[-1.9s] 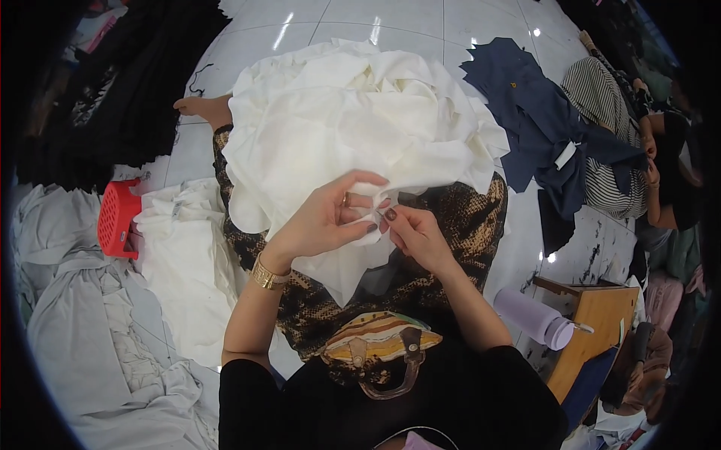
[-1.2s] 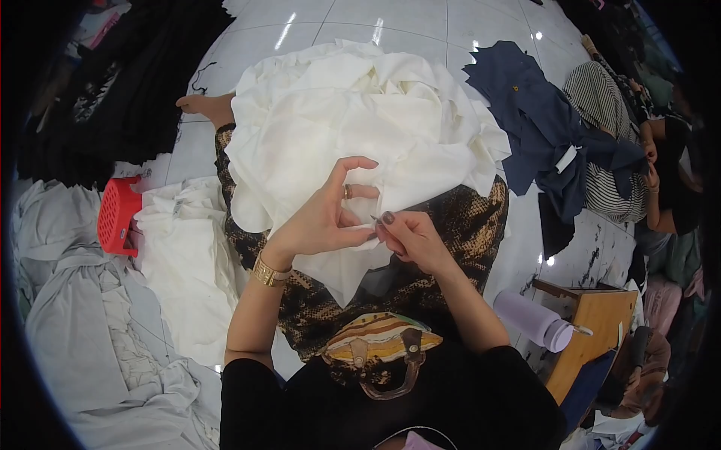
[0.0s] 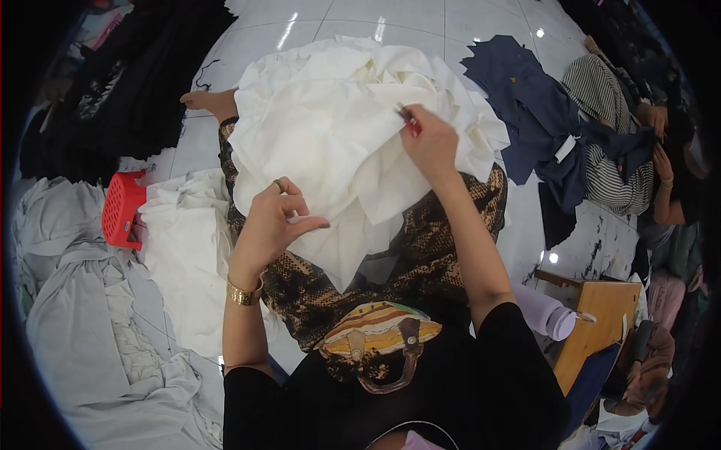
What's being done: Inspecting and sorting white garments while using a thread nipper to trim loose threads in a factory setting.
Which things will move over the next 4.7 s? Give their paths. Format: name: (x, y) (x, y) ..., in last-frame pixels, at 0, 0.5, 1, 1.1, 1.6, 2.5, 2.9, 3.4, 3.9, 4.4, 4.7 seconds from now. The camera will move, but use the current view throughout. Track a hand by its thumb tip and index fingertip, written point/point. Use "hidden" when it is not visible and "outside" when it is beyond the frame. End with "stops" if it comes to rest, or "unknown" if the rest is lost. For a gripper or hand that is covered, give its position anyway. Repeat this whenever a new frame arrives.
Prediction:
red thread nipper: (410, 121) outside hidden hidden (175, 12) (194, 178) (204, 210) (373, 119) (395, 174) (465, 166) (436, 145)
white garment with label: (332, 157) (294, 38) (209, 53) (178, 61) (166, 162) (76, 277) (193, 267) (187, 204) hidden hidden hidden
white garment with label: hidden hidden hidden hidden hidden hidden (353, 119) (361, 126) (373, 116) (356, 83) (346, 112)
left hand: (319, 221)/(297, 216) (128, 68)/(101, 79) (46, 149)/(48, 126) (36, 182)/(36, 160) (95, 232)/(103, 233) (76, 391)/(70, 394) (244, 368)/(238, 366) (228, 220)/(226, 228) (348, 93)/(367, 109) (220, 25)/(257, 17) (279, 102)/(279, 106)
right hand: (406, 124)/(408, 110) outside unknown

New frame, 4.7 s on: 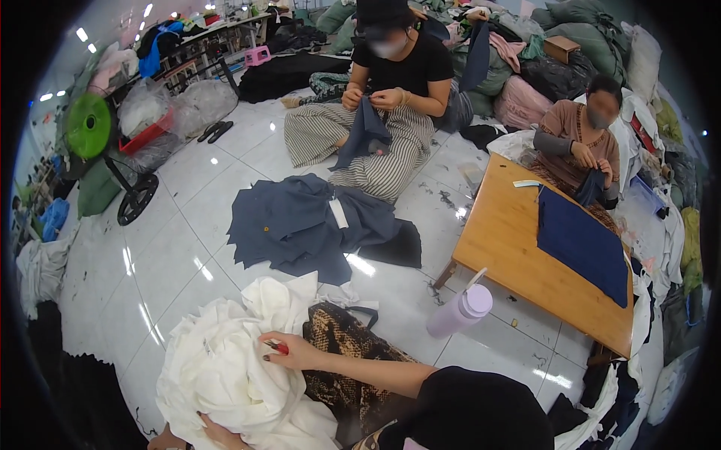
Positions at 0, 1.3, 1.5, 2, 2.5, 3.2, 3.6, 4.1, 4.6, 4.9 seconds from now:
red thread nipper: (277, 346) (290, 330) (290, 329) (291, 329) (292, 329) (287, 330) (287, 331) (289, 329) (269, 333) (270, 316)
white garment with label: (231, 371) (243, 376) (245, 378) (245, 379) (245, 378) (242, 375) (243, 376) (247, 375) (245, 377) (238, 383)
left hand: (195, 410)/(199, 408) (195, 412)/(199, 409) (195, 412)/(199, 410) (196, 412)/(201, 409) (196, 412)/(200, 408) (206, 417)/(194, 411) (202, 410)/(193, 408) (197, 413)/(199, 411) (195, 411)/(201, 408) (175, 436)/(173, 422)
right hand: (267, 357)/(263, 346) (283, 334)/(284, 330) (284, 334)/(286, 331) (285, 335)/(285, 330) (286, 334)/(285, 328) (281, 335)/(274, 317) (282, 337)/(273, 317) (282, 336)/(276, 316) (268, 342)/(268, 333) (266, 319)/(265, 316)

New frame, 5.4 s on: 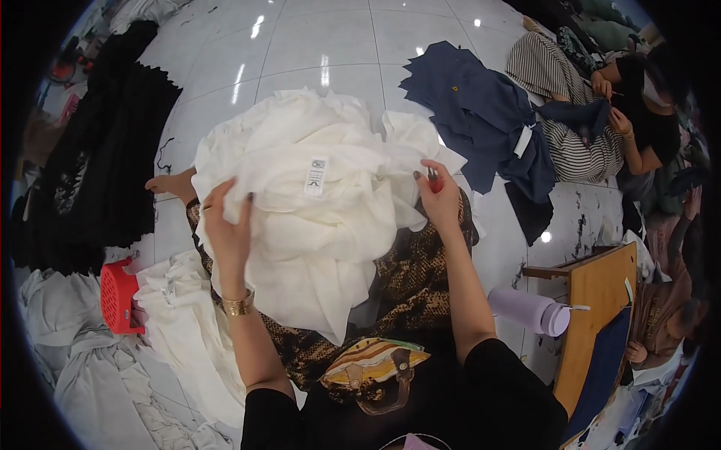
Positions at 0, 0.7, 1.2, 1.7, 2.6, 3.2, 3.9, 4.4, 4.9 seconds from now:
red thread nipper: (434, 180) (454, 117) (393, 169) (373, 169) (394, 175) (398, 234) (382, 241) (382, 246) (394, 210)
white garment with label: (315, 197) (282, 153) (351, 224) (359, 204) (353, 203) (335, 205) (330, 208) (326, 209) (356, 203)
left hand: (249, 199)/(232, 181) (149, 109)/(133, 99) (354, 203)/(355, 139) (337, 191)/(334, 187) (341, 205)/(350, 186) (360, 226)/(376, 205) (372, 251)/(391, 225) (369, 255)/(390, 227) (338, 239)/(352, 197)
right hand: (418, 177)/(423, 165) (426, 91)/(431, 78) (381, 176)/(370, 153) (375, 169)/(379, 161) (376, 178)/(384, 158) (399, 239)/(384, 234) (385, 240)/(379, 257) (383, 245)/(379, 261) (370, 222)/(373, 217)

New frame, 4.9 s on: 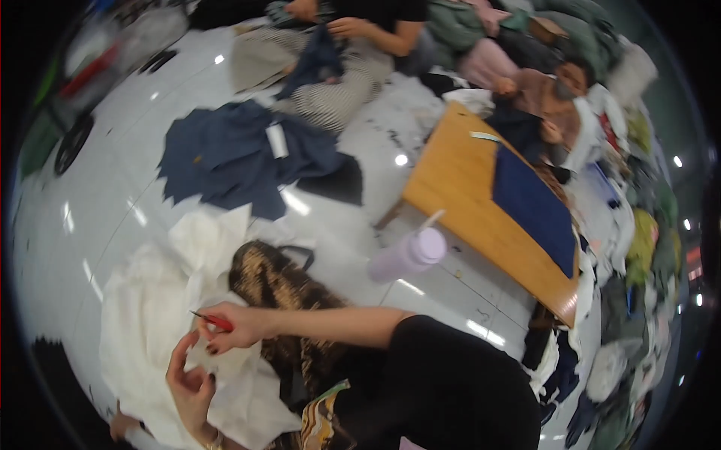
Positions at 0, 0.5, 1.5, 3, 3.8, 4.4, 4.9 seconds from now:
red thread nipper: (215, 322) (198, 223) (104, 48) (275, 324) (259, 352) (258, 352) (266, 353)
white garment with label: (191, 343) (187, 324) (68, 292) (207, 395) stops
left hand: (209, 376)/(189, 338) (158, 386)/(137, 379) unknown
right hand: (208, 349)/(210, 340) (166, 233)/(193, 226) (89, 76)/(88, 49) (257, 311)/(255, 329) (254, 351)/(258, 362) stops

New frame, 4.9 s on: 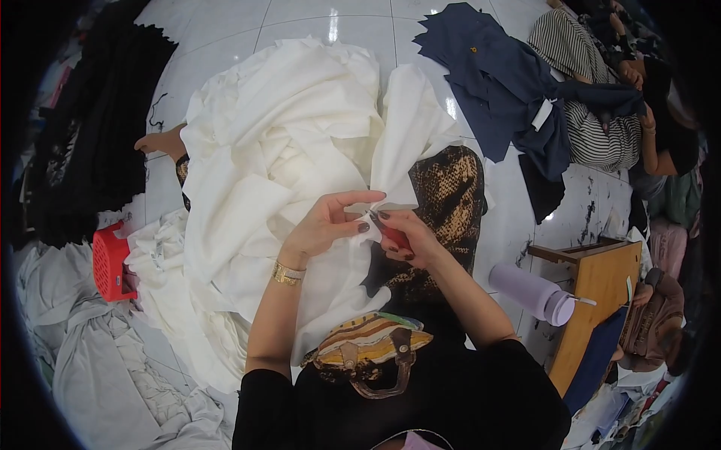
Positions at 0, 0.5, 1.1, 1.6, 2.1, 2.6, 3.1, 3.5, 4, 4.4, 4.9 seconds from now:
red thread nipper: (390, 232) (422, 209) (362, 185) (289, 199) (290, 199) (289, 199) (305, 190) (352, 215) (364, 54) (306, 313) (256, 53)
white garment with label: (286, 208) (271, 214) (272, 214) (270, 217) (270, 216) (266, 216) (266, 223) (272, 243) (255, 236) (275, 218) (114, 380)
left hand: (363, 227)/(381, 196) (357, 224)/(357, 179) (246, 165)/(239, 153) (260, 198)/(262, 165) (266, 203)/(267, 166) (267, 209)/(268, 167) (237, 182)/(228, 143) (148, 212)/(139, 205) (219, 298)/(198, 279) (226, 288)/(206, 260) (106, 389)/(89, 383)
right hand: (383, 215)/(380, 231) (425, 190)/(406, 208) (356, 166)/(337, 185) (277, 185)/(272, 206) (278, 183)/(278, 202) (277, 185)/(279, 204) (296, 173)/(284, 191) (336, 225)/(334, 205) (341, 59)/(334, 47) (313, 317)/(296, 303) (221, 40)/(226, 42)

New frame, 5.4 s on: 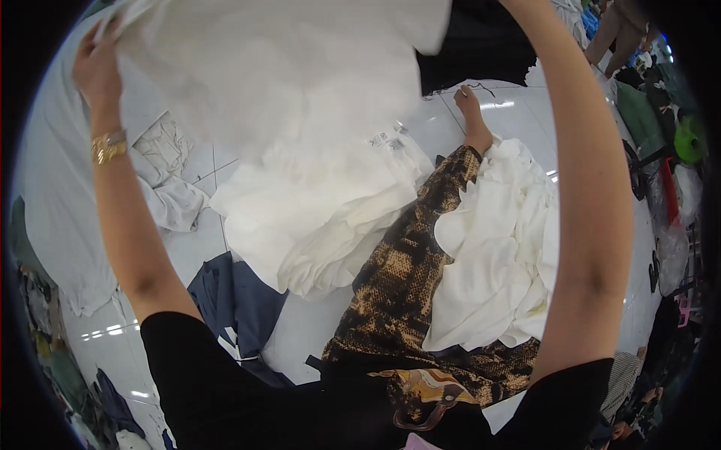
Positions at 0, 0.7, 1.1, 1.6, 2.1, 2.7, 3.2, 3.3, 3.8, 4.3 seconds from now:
red thread nipper: (511, 235) (387, 183) (535, 249) (444, 355) (522, 310) (510, 298) (530, 318) (524, 321) (538, 354) (521, 360)
white garment with label: (282, 73) (336, 193) (366, 195) (366, 195) (366, 195) (366, 195) (366, 195) (366, 195) hidden hidden
white garment with label: hidden (507, 240) (508, 256) (491, 277) (461, 275) (452, 268) (459, 268) (459, 269) (509, 293) (540, 296)
left hand: (112, 28)/(104, 29) (255, 270)/(249, 262) (419, 212)/(423, 205) (482, 201)/(485, 205) (450, 233)/(454, 212) (479, 178)/(475, 184) (490, 269)/(490, 261) (491, 273)/(490, 266) (498, 261)/(500, 250) (606, 295)/(603, 296)
right hand: outside (384, 191)/(384, 186) (527, 255)/(534, 252) (442, 349)/(453, 341) (513, 300)/(521, 296) (503, 287)/(510, 291) (526, 306)/(524, 312) (523, 309)/(522, 315) (534, 351)/(548, 353) (520, 356)/(530, 360)

